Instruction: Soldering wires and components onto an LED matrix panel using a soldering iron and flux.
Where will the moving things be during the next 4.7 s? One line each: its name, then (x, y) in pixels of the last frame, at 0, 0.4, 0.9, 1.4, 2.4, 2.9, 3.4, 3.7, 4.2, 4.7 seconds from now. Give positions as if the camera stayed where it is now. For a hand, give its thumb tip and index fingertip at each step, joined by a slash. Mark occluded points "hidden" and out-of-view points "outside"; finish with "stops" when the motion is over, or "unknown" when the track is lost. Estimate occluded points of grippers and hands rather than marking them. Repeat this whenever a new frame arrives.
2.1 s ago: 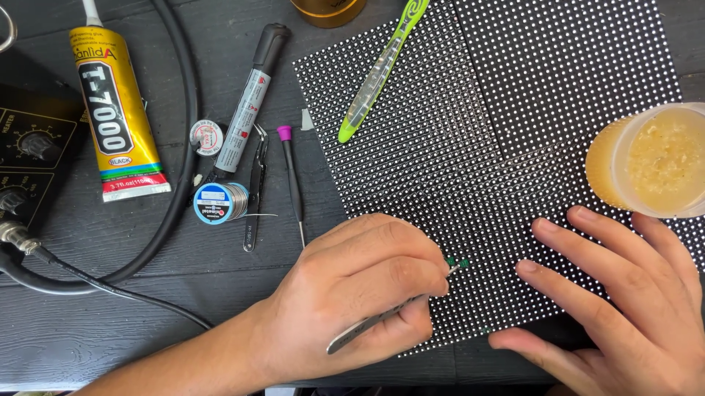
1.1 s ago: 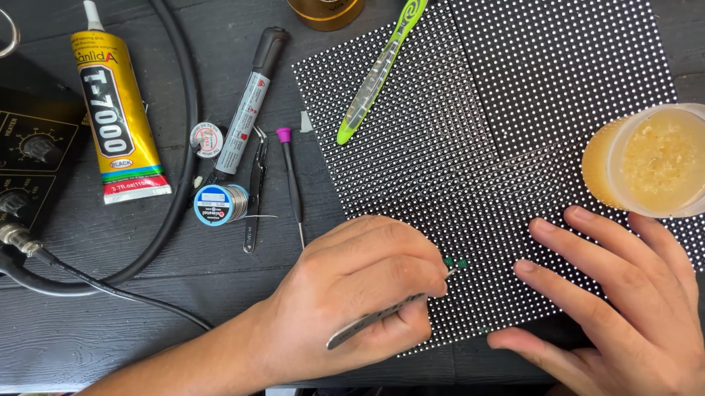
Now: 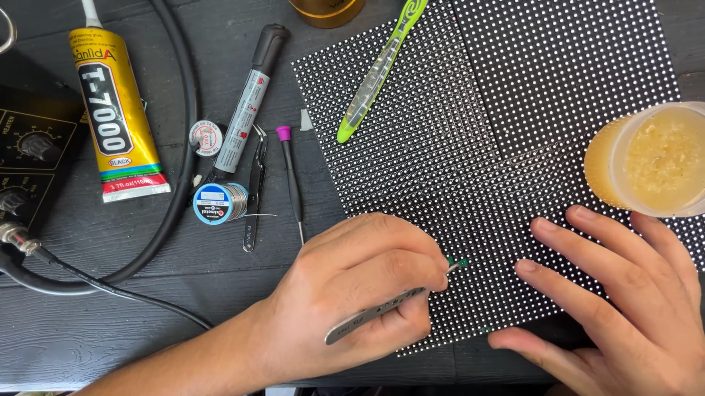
silver perforated tweezers: (392, 304) (392, 304) (395, 308) (461, 380) (415, 330) (439, 330) (435, 327) (435, 327) (450, 372) (442, 326)
left hand: (428, 280)/(442, 283) (431, 282)/(444, 283) (434, 288)/(445, 287) outside/(504, 394) (459, 312)/(467, 286) (488, 309)/(479, 308) (482, 303)/(478, 306) (480, 304)/(478, 306) (505, 366)/(508, 356) (486, 315)/(490, 309)
right hand: (487, 332)/(525, 265) (487, 333)/(526, 263) (488, 332)/(523, 265) (525, 347)/(508, 323) (516, 385)/(540, 342) (514, 387)/(538, 340) (513, 384)/(535, 336) (512, 385)/(532, 336) (523, 371)/(558, 310) (527, 343)/(561, 346)

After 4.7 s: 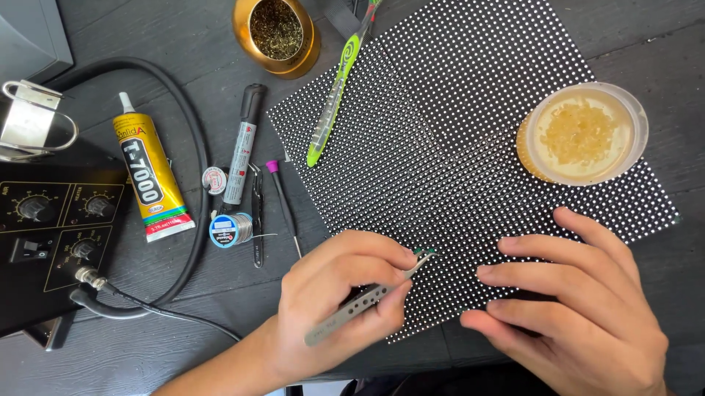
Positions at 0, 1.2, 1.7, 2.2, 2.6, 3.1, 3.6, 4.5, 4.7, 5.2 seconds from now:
right hand: (461, 312)/(490, 311) (477, 289)/(492, 292) (475, 290)/(490, 293) (473, 291)/(489, 291) (472, 291)/(487, 291) (472, 293)/(488, 293) (471, 296)/(487, 291) stops

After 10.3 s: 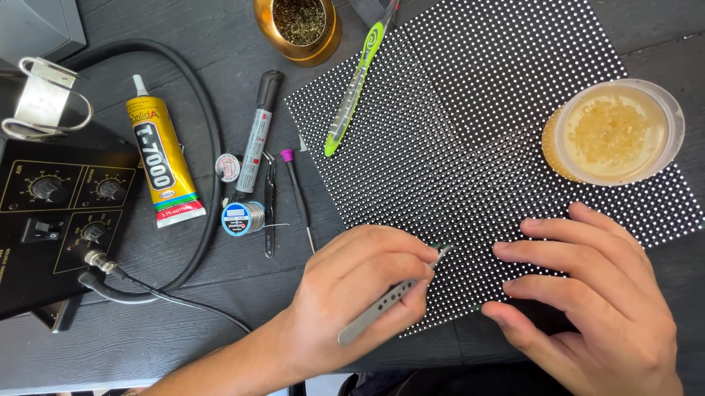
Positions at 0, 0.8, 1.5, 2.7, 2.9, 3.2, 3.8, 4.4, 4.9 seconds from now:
silver perforated tweezers: (393, 295) (393, 295) (400, 333) (362, 283) (359, 285) stops
left hand: (431, 279)/(426, 280) (431, 279)/(427, 281) (444, 316)/(445, 313) (399, 269)/(377, 264) (394, 272)/(376, 273) (391, 274)/(378, 276) stops
right hand: (485, 301)/(508, 289) (485, 302)/(509, 289) (486, 306)/(514, 270) (475, 345)/(501, 318) (482, 313)/(502, 323) (483, 312)/(507, 326) (482, 313)/(503, 324) (479, 316)/(498, 319) (479, 316)/(494, 318)

